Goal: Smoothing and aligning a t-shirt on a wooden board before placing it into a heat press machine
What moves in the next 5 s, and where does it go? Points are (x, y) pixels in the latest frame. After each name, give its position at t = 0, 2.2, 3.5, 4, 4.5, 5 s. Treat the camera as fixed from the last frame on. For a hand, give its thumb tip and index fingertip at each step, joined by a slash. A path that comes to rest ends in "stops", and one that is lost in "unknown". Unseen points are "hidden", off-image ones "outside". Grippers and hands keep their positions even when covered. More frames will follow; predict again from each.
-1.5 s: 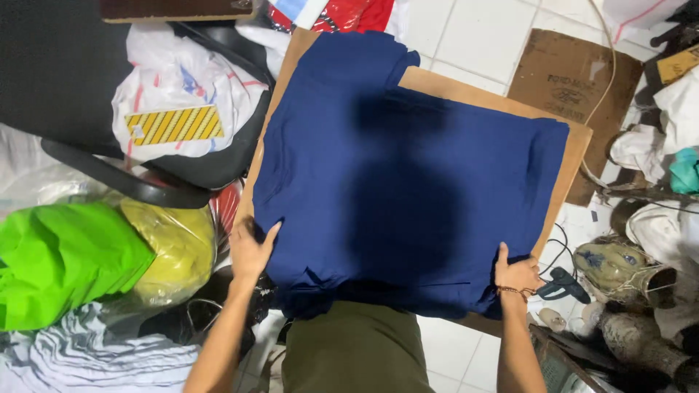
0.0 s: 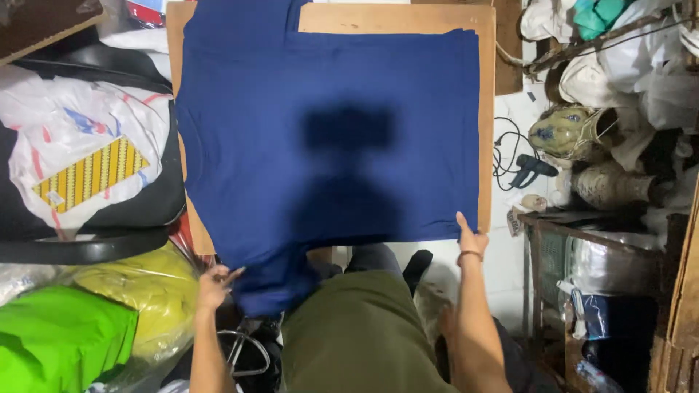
navy blue t-shirt: (328, 142) (505, 247) stops
stack of navy blue t-shirts: (328, 147) (360, 182) (490, 240) (522, 240) (512, 251) (519, 256)
light brown wooden board: (333, 126) hidden hidden hidden hidden (530, 247)

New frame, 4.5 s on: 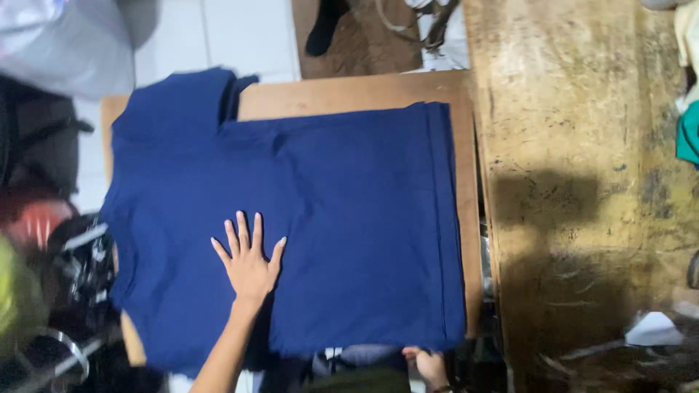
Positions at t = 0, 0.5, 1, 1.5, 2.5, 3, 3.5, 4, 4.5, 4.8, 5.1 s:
navy blue t-shirt: (289, 229) (289, 229) (289, 229) (289, 229) (289, 229) (289, 229) (289, 229) (299, 222) (301, 220) (296, 222) (287, 231)
left hand: (280, 241)/(255, 215) (212, 276)/(177, 260) (245, 243)/(220, 223) (255, 219)/(229, 199) (163, 278)/(138, 262) (160, 308)/(140, 289) (166, 321)/(144, 308) (167, 363)/(152, 369) (198, 373)/(192, 379) outside outside

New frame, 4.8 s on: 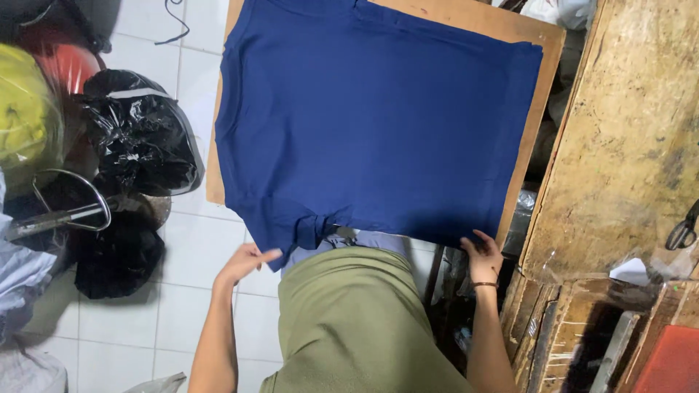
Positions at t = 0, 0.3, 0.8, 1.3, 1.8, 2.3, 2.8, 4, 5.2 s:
navy blue t-shirt: (371, 120) (372, 120) (375, 105) (372, 109) (356, 101) (344, 104) (341, 98) (365, 105) (379, 89)
left hand: (273, 253)/(267, 256) (255, 250)/(257, 247) (252, 98)/(257, 101) (246, 162)/(230, 150) (236, 170)/(216, 152) (224, 156)/(206, 141) (224, 152)/(204, 141) (349, 153)/(348, 135) (338, 141)/(305, 121)
right hand: (466, 240)/(475, 231) (482, 239)/(485, 232) (489, 184)/(493, 183) (490, 185)/(497, 182) (303, 91)/(307, 82) (316, 89)/(324, 85) (317, 74)/(329, 72) (470, 179)/(474, 174) (451, 176)/(468, 157)

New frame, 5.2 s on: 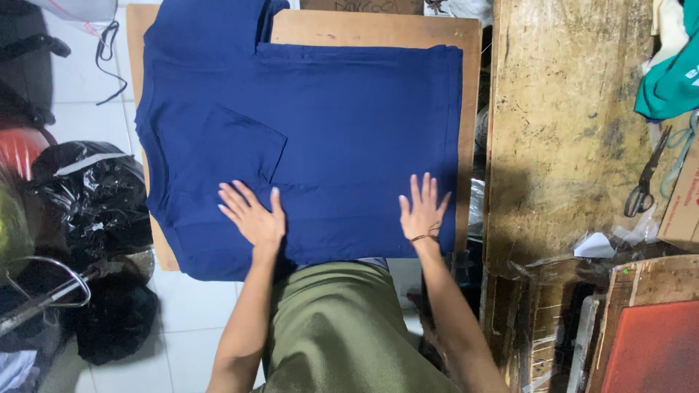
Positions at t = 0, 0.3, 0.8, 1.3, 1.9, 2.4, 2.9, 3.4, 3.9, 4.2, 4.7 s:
navy blue t-shirt: (300, 131) (300, 131) (286, 142) (290, 142) (282, 141) (305, 143) (305, 143) (311, 140) (316, 129) (311, 126) (312, 147)
left hand: (277, 191)/(237, 181) (230, 194)/(188, 193) (221, 207)/(181, 206) (218, 207)/(180, 207) (216, 200)/(184, 193) (235, 168)/(213, 148) (205, 55)/(182, 41) (199, 14)/(185, 9) outside outside (178, 175)/(181, 162)
right hand: (400, 197)/(411, 176) (395, 193)/(413, 171) (249, 131)/(256, 115) (251, 131)/(257, 120) (234, 202)/(224, 189) (250, 203)/(245, 171) (402, 74)/(402, 64) (407, 69)/(410, 65) (419, 76)/(419, 68) (428, 79)/(423, 73) (437, 114)/(438, 106)

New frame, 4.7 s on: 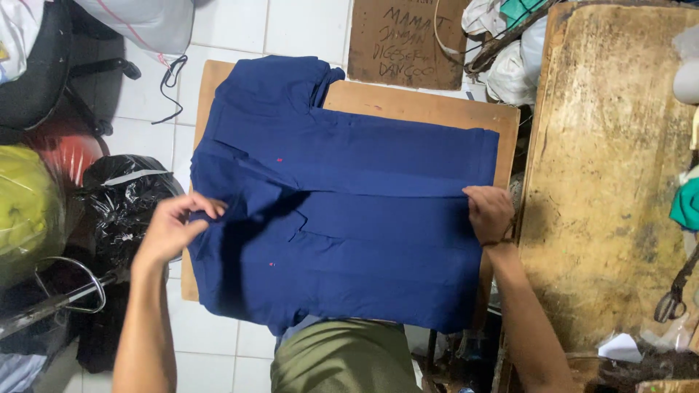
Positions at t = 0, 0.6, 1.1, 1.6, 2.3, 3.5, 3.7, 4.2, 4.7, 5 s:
left hand: (213, 224)/(218, 214) (233, 266)/(239, 261) (243, 273)/(247, 267) (272, 194)/(269, 190) (322, 207)/(326, 203) (379, 268)/(385, 242) (379, 267)/(382, 240) (380, 199)/(368, 169) (317, 189)/(302, 162) (265, 173)/(251, 150)
right hand: (462, 193)/(464, 185) (466, 218)/(458, 211) (470, 218)/(464, 207) (462, 218)/(452, 208) (460, 224)/(454, 218) (413, 259)/(426, 237) (417, 254)/(431, 233) (398, 191)/(408, 169) (441, 193)/(461, 173) (443, 192)/(462, 173)

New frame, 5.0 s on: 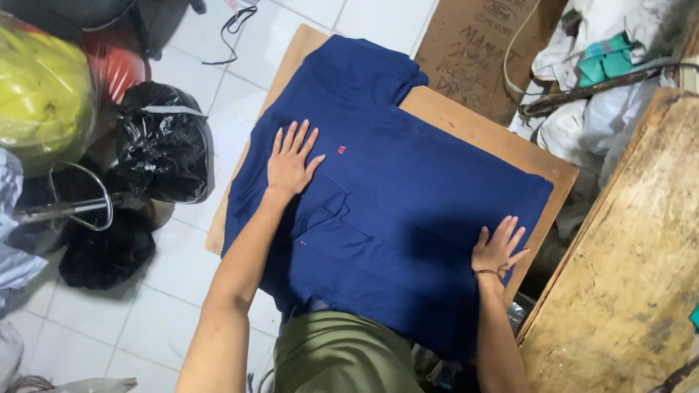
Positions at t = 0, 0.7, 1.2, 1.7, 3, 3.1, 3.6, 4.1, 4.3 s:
left hand: (325, 158)/(318, 130) (290, 125)/(278, 128) (284, 110)/(278, 115) (287, 121)/(277, 117) (313, 137)/(292, 110) (313, 137)/(291, 110) (314, 209)/(299, 177) (278, 240)/(279, 225) (274, 239)/(278, 231)
right hand: (484, 229)/(508, 217) (486, 229)/(509, 216) (486, 229)/(510, 217) (443, 206)/(452, 191) (401, 200)/(412, 177) (417, 205)/(431, 183) (465, 222)/(488, 208) (313, 241)/(306, 221) (311, 248)/(304, 223)

